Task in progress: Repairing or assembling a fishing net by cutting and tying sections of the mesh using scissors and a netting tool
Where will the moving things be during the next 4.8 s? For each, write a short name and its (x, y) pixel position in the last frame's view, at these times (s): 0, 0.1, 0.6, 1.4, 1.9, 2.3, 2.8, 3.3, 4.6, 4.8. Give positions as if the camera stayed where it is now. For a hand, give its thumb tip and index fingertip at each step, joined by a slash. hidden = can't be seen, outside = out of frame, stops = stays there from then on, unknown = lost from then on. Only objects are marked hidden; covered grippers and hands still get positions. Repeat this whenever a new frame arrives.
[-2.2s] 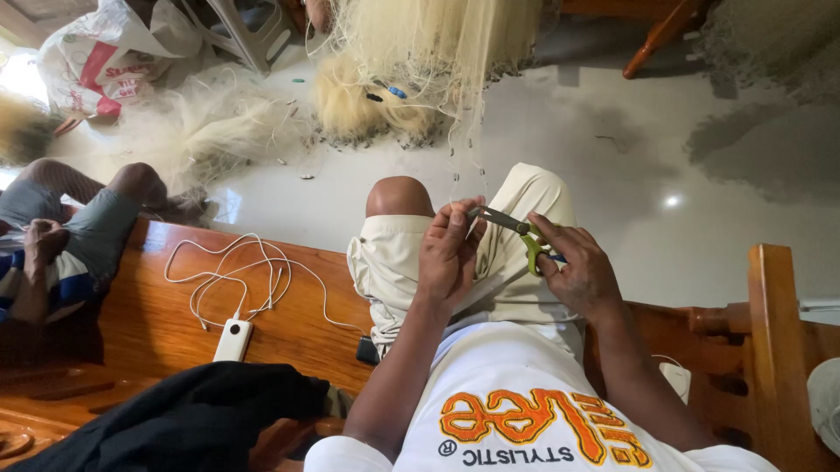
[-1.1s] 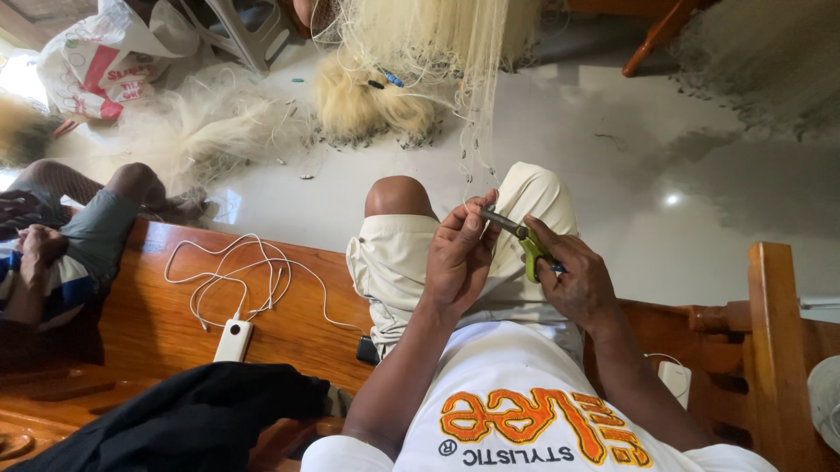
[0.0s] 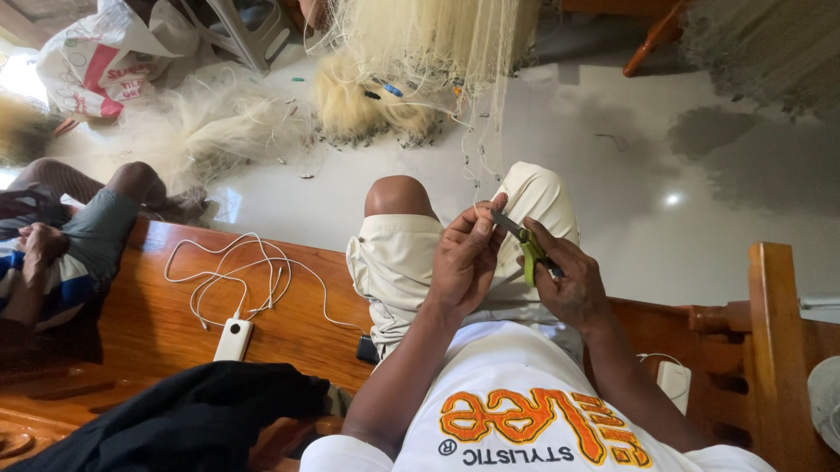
green-handled scissors: (525, 237) (525, 238) (518, 305) (526, 308) stops
blue netting needle: (555, 271) (554, 272) (546, 316) (537, 232) (640, 205) (648, 218) (666, 223) (579, 231) (592, 239) (578, 244)
pale fishing net with weighted line: (486, 85) (485, 86) (450, 83) (515, 78) (486, 76) (484, 73) (475, 71) (489, 74) (496, 80) (487, 81)
left hand: (486, 219)/(492, 218) (485, 218)/(491, 217) (427, 206)/(429, 199) (535, 261)/(510, 207) (500, 231)/(474, 212) (496, 234)/(469, 215) (493, 235)/(466, 218) (514, 239)/(485, 220) (512, 243)/(487, 231) (508, 246)/(479, 229)
right hand: (537, 258)/(528, 218) (534, 258)/(526, 220) (542, 327)/(537, 311) (532, 243)/(505, 214) (674, 201)/(655, 173) (641, 229)/(609, 210) (643, 224)/(628, 212) (539, 249)/(548, 214) (545, 257)/(555, 213) (527, 273)/(536, 223)

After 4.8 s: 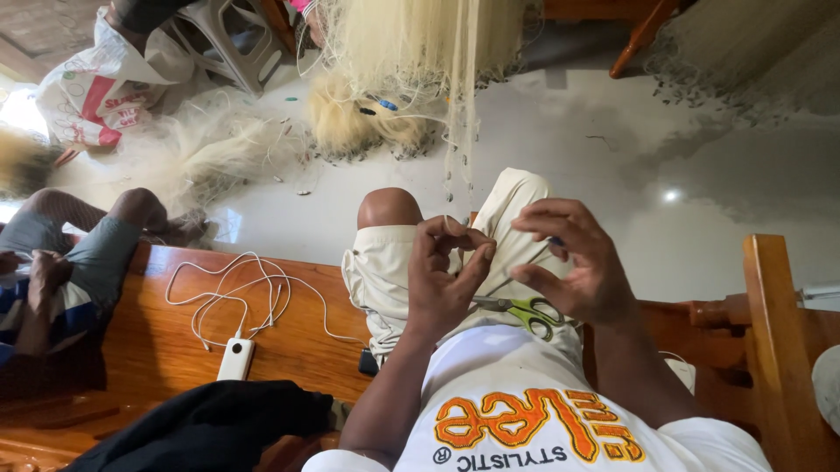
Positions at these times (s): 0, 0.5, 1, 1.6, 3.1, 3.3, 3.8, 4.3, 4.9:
blue netting needle: (556, 243) (542, 239) (514, 228) (512, 228) (508, 236) (503, 234) (486, 216) (476, 214) (486, 214)
pale fishing net with weighted line: (461, 92) (446, 93) (439, 89) (446, 89) (446, 90) (445, 89) (446, 89) (448, 91) (465, 91)
left hand: (492, 249)/(463, 234) (453, 232)/(447, 230) (444, 221)/(424, 209) (458, 225)/(444, 211) (463, 231)/(450, 221) (453, 231)/(443, 222) (453, 220)/(438, 216) (459, 217)/(443, 212) (475, 221)/(461, 215)
right hand: (510, 273)/(515, 225) (499, 235)/(499, 233) (475, 222)/(473, 215) (471, 220)/(471, 216) (473, 230)/(469, 225) (466, 247)/(467, 219) (488, 210)/(486, 205) (482, 205)/(481, 209) (466, 223)/(455, 208)

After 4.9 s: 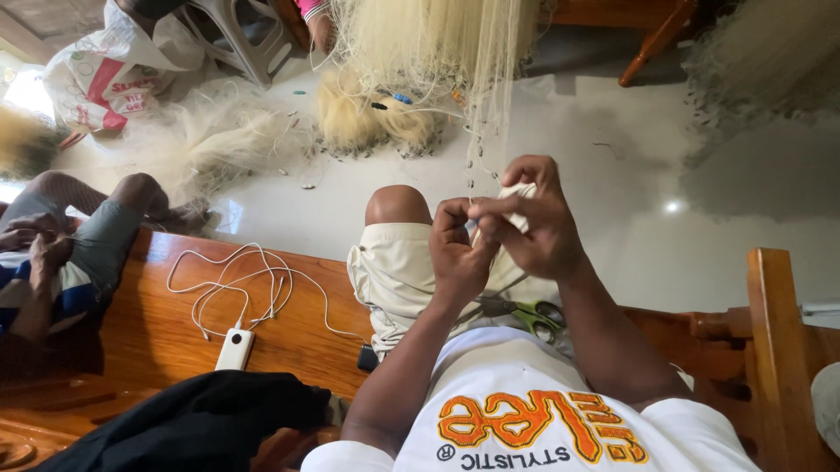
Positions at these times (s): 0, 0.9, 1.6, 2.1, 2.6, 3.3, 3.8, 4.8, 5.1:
blue netting needle: (501, 214) (515, 216) (546, 227) (503, 256) (526, 257) (519, 232) (482, 209) (556, 223) (544, 210)
pale fishing net with weighted line: (486, 88) (475, 87) (470, 85) (474, 87) (466, 86) (465, 87) (458, 88) (459, 86) (454, 91)
left hand: (488, 219)/(474, 214) (487, 217)/(469, 214) (475, 204)/(462, 203) (481, 213)/(466, 209) (468, 213)/(453, 210) (451, 213)/(446, 215) (446, 213)/(446, 216) (448, 207)/(446, 208) (442, 213)/(442, 212)
right hand: (482, 221)/(472, 206) (523, 223)/(530, 199) (536, 235)/(532, 225) (492, 263)/(493, 281) (511, 258)/(507, 272) (525, 240)/(507, 236) (491, 202)/(490, 200) (534, 231)/(531, 217) (525, 226)/(529, 196)

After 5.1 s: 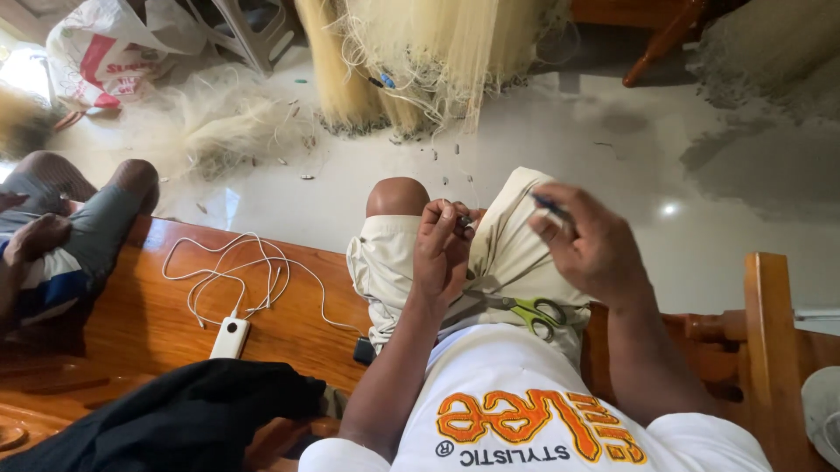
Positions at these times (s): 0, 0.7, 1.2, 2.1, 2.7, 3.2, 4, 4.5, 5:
blue netting needle: (553, 208) (511, 306) (537, 297) (482, 210) (503, 235) (542, 249) (573, 219) (506, 210) (505, 211)
pale fishing net with weighted line: (465, 84) (479, 83) (471, 82) (476, 82) (489, 81) (473, 82) (478, 78) (481, 82) (491, 81)
left hand: (448, 208)/(448, 207) (480, 206)/(461, 210) (483, 225)/(452, 207) (450, 208)/(453, 211) (457, 200)/(457, 205) (447, 201)/(448, 204) (464, 203)/(456, 202) (469, 212)/(458, 206) (480, 202)/(467, 184)
right hand: (532, 224)/(537, 194) (490, 298)/(482, 294) (512, 304)/(501, 285) (484, 203)/(485, 204) (490, 232)/(480, 214) (525, 259)/(527, 244) (566, 241)/(552, 204) (516, 206)/(514, 200) (512, 202)/(511, 205)

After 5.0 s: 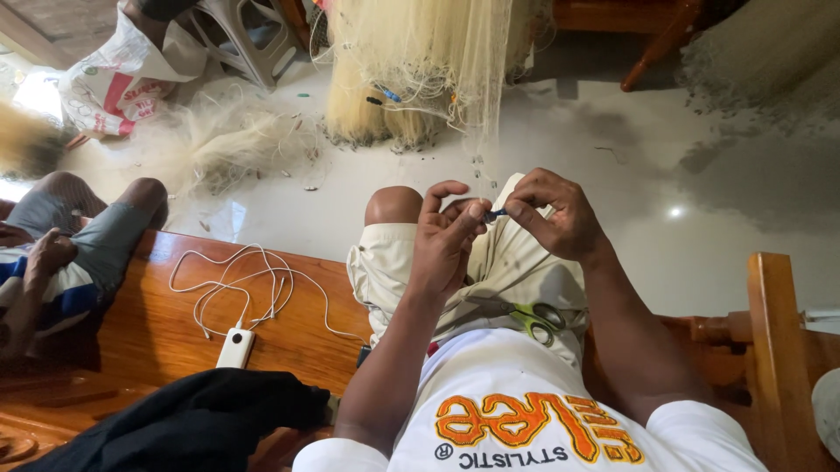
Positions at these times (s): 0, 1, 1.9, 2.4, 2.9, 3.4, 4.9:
blue netting needle: (499, 214) (514, 164) (522, 100) (538, 111) (543, 102) (580, 112) (577, 225)
pale fishing net with weighted line: (480, 88) (492, 67) (501, 40) (504, 38) (508, 46) (521, 47) (490, 65)
left hand: (474, 205)/(461, 189) (504, 134)/(517, 127) (532, 120)/(540, 120) (535, 141)/(539, 145) (536, 131)/(539, 132) (568, 147)/(568, 146) (490, 180)/(493, 173)
right hand: (505, 204)/(504, 208) (526, 193)/(512, 205) (537, 137)/(517, 147) (539, 101)/(525, 111) (546, 82)/(527, 87) (596, 80)/(568, 96) (562, 232)/(559, 220)

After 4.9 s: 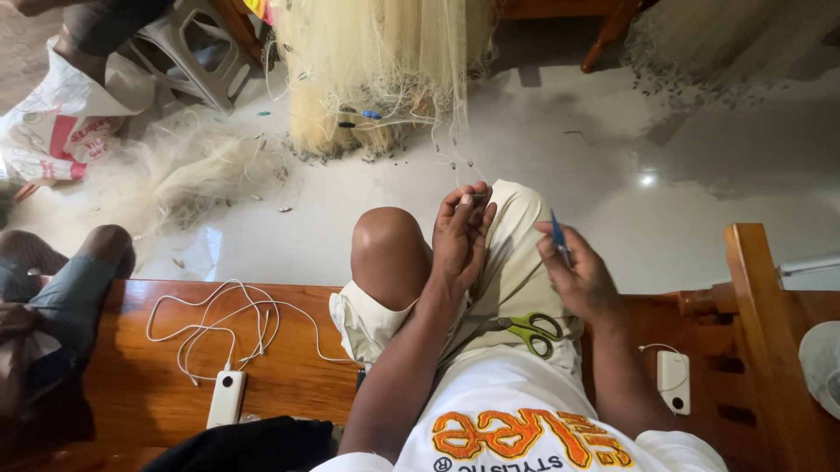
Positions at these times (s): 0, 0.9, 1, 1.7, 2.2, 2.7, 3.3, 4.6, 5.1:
blue netting needle: (559, 237) (488, 194) (485, 190) (589, 208) (676, 214) (518, 220) (476, 207) (527, 263) (503, 296)
left hand: (466, 198)/(468, 190) (468, 206)/(470, 199) (473, 205)/(475, 197) (457, 209)/(452, 204) (456, 209)/(440, 207) (483, 217)/(445, 203) (497, 230)/(456, 203) (457, 208)/(445, 206) (460, 230)/(448, 226)
right hand: (545, 247)/(541, 233) (496, 193)/(495, 189) (489, 192)/(494, 171) (573, 214)/(573, 204) (702, 213)/(697, 208) (524, 223)/(514, 215) (481, 203)/(482, 202) (510, 270)/(504, 266) (489, 298)/(483, 296)

